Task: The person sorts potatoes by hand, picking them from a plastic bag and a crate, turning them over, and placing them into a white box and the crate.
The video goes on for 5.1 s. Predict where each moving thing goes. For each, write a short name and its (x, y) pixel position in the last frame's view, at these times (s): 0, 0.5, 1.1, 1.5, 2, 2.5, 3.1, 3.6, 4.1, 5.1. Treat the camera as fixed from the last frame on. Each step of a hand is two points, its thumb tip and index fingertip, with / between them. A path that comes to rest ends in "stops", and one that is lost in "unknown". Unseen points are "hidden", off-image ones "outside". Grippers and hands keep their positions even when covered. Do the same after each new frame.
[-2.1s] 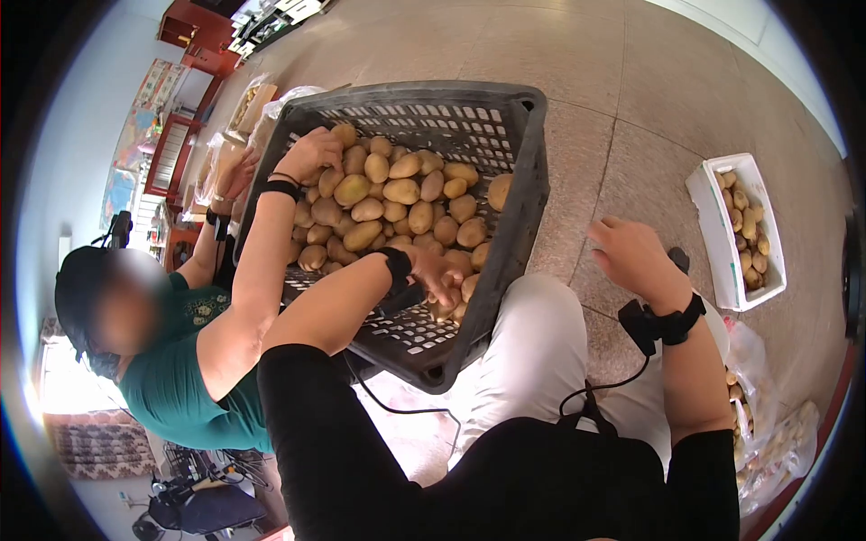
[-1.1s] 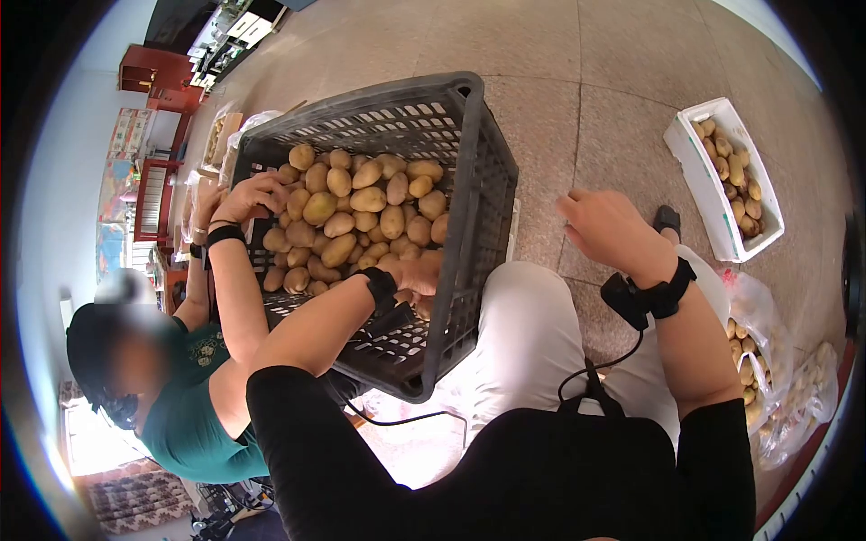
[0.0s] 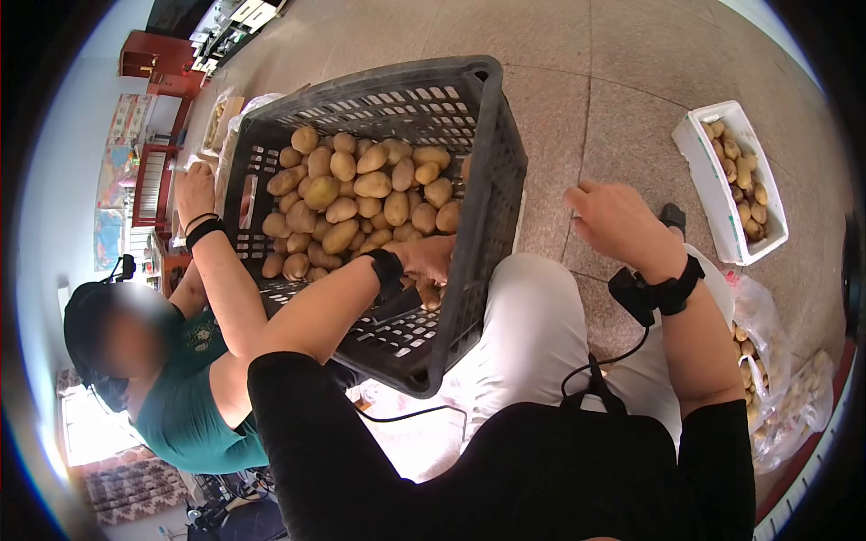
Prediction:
brown oval potato: hidden hidden (439, 257) (439, 257) (439, 257) (439, 257) (439, 257) (439, 257) (437, 259) (418, 225)
left hand: (461, 289)/(474, 268) (435, 298)/(438, 283) (438, 299)/(411, 289) (416, 305)/(412, 292) (344, 165)/(346, 175) (303, 182)/(299, 195) (331, 227)/(316, 226) (356, 234)/(343, 221) (429, 255)/(438, 230) (420, 234)/(416, 206)

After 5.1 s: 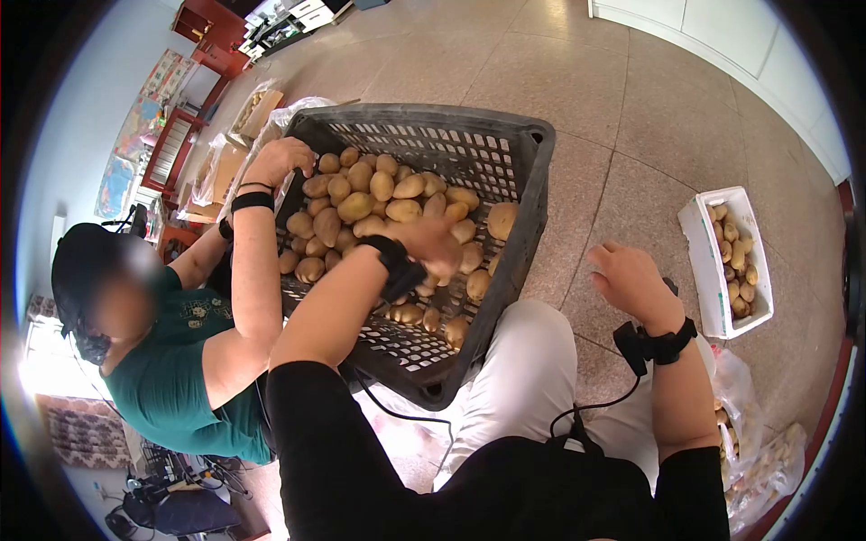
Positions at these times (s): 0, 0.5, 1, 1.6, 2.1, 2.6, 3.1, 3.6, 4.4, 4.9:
large long potato with a hole: hidden hidden hidden hidden hidden hidden hidden hidden (704, 422) (677, 431)
brown oval potato: (442, 257) (340, 152) (359, 170) (359, 170) (359, 170) hidden hidden hidden hidden hidden
left hand: (444, 265)/(444, 239) (337, 165)/(337, 164) (340, 130)/(336, 117) (736, 428)/(754, 424) (740, 406)/(749, 407) (728, 473)/(738, 476) (750, 435)/(754, 433) (619, 263)/(615, 263) (622, 236)/(618, 238) (628, 240)/(625, 242)
right hand: (598, 276)/(603, 264) (596, 278)/(599, 266) (616, 272)/(615, 266) (710, 280)/(706, 275) (698, 276)/(697, 272) (701, 281)/(701, 283) (683, 263)/(683, 262) (727, 388)/(726, 386) (717, 411)/(706, 424) (681, 424)/(672, 434)

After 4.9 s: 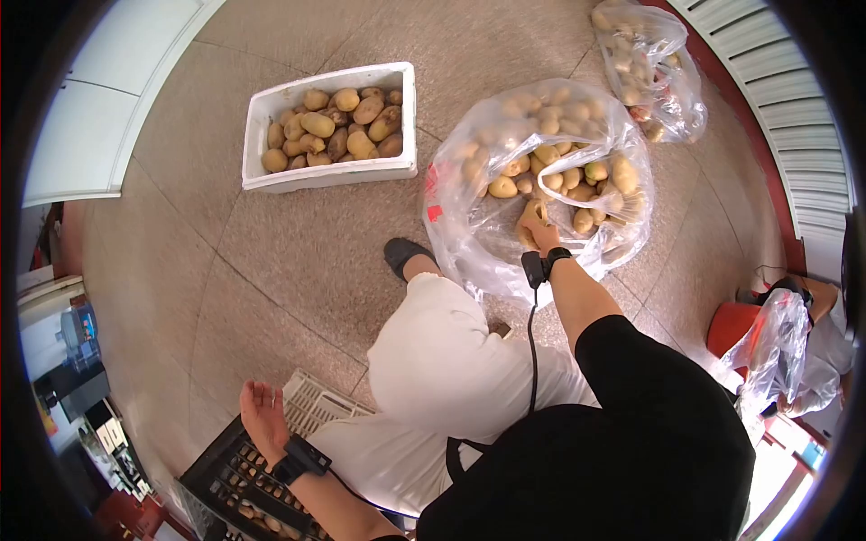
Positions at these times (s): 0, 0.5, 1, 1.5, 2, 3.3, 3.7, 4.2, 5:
large long potato with a hole: (532, 223) (542, 235) (531, 208) (194, 418) (204, 428) (209, 449) (207, 449) (154, 533) (256, 513)
left hand: (244, 389)/(249, 382) (242, 404)/(247, 398) (234, 446)/(233, 428) (201, 437)/(208, 399) (208, 445)/(201, 414) (215, 468)/(200, 428) (209, 464)/(196, 425) outside/(134, 514) (259, 516)/(248, 508)
right hand: (523, 222)/(535, 227) (535, 245)/(556, 228) (597, 185)/(504, 211) (224, 437)/(178, 389) (239, 436)/(181, 416) (238, 436)/(183, 447) (243, 462)/(193, 466) (231, 454)/(189, 453) (236, 446)/(213, 447)

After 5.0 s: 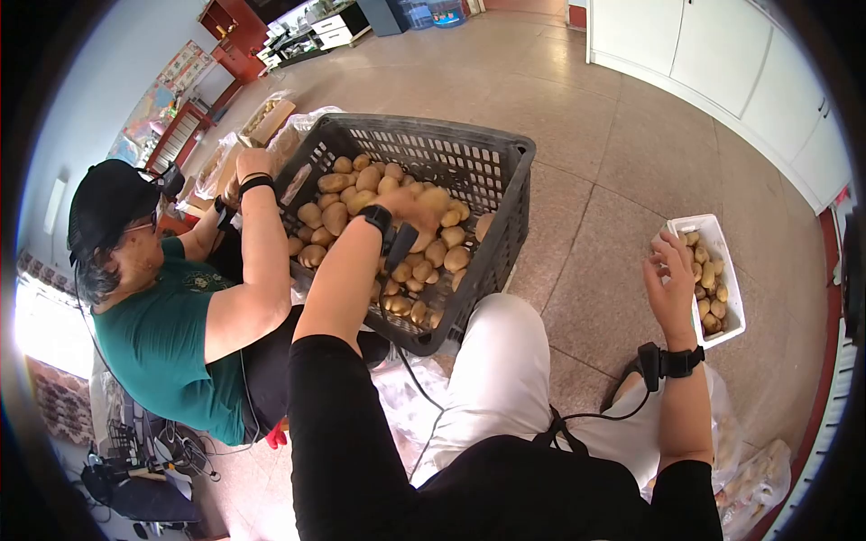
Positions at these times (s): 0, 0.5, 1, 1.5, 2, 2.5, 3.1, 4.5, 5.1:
large long potato with a hole: (426, 216) (432, 238) hidden hidden hidden hidden hidden hidden (430, 240)
large clear plastic bag of potatoes with red print: (720, 433) (720, 433) (720, 433) (720, 433) (720, 433) (720, 433) (697, 458) (688, 449) (676, 436)
left hand: (435, 223)/(420, 204) (436, 237)/(426, 218) (408, 176)/(401, 157) (567, 102)/(536, 61) (681, 185)/(662, 135) (655, 222)/(643, 185) (641, 246)/(630, 219) (641, 253)/(637, 222) (621, 235)/(614, 205)
right hand: (650, 265)/(656, 246) (639, 258)/(643, 240) (659, 263)/(682, 230) (722, 535)/outside unknown

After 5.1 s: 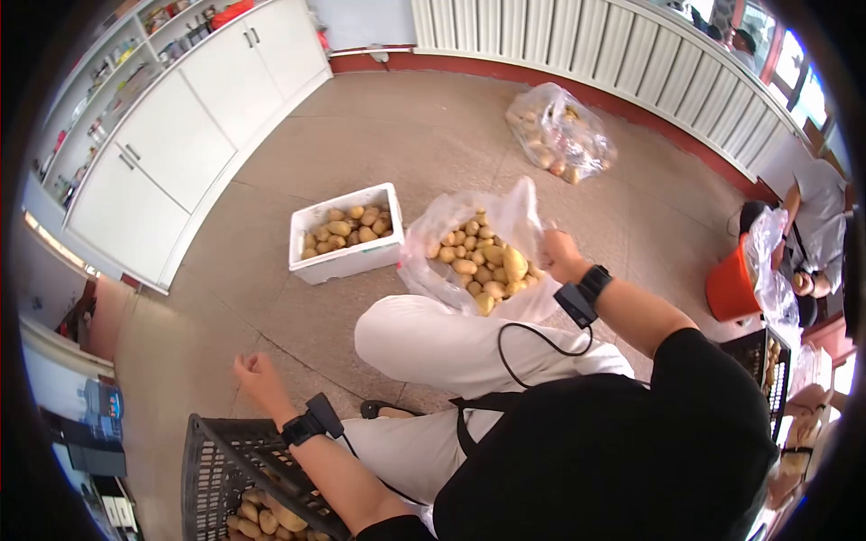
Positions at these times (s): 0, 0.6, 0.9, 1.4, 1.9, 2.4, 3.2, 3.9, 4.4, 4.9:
yellow oval potato: (484, 303) (484, 303) (484, 303) (484, 303) (478, 302) (434, 237) (244, 355) (209, 367) (193, 515) hidden
large clear plastic bag of potatoes with red print: (479, 253) (491, 265) (488, 274) stops
left hand: (258, 356)/(238, 356) (259, 356)/(239, 356) (260, 360)/(242, 361) (272, 350)/(252, 355) (274, 350)/(256, 354) (275, 351)/(260, 347) (242, 353)/(238, 342) (204, 355)/(200, 362) (179, 517)/(186, 508) outside
right hand: (538, 234)/(543, 240) (562, 201)/(565, 184) (487, 260)/(486, 258) (515, 294)/(513, 292) (481, 307)/(472, 300) (435, 220)/(427, 239) (276, 355)/(245, 328) (334, 254)/(335, 250) (333, 261)/(335, 252) (338, 265)/(340, 257)

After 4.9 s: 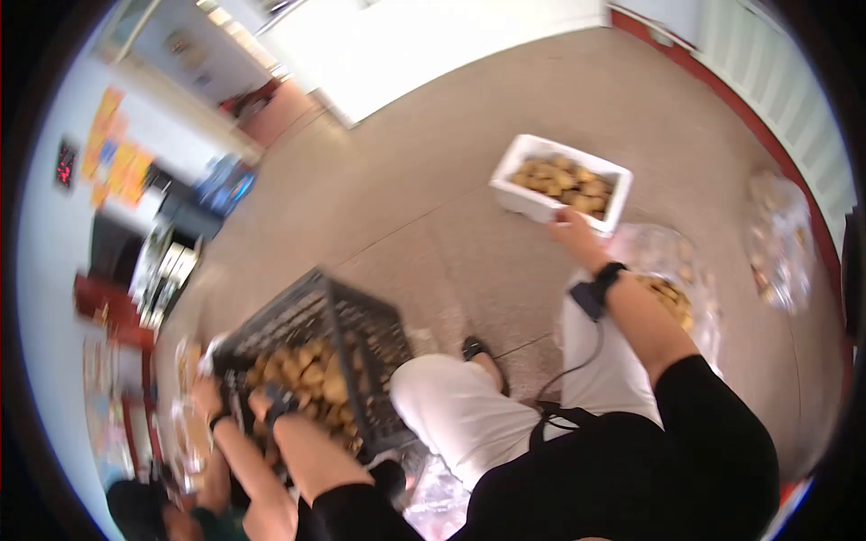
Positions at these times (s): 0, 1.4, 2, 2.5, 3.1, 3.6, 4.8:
left hand: (263, 379)/(269, 383) (640, 343)/(646, 336) (630, 321)/(636, 306) (646, 352)/(658, 344) (589, 326)/(593, 320) (593, 321)/(594, 318) (598, 299)/(598, 297)
right hand: (547, 225)/(554, 218) (552, 261)/(552, 257) unknown

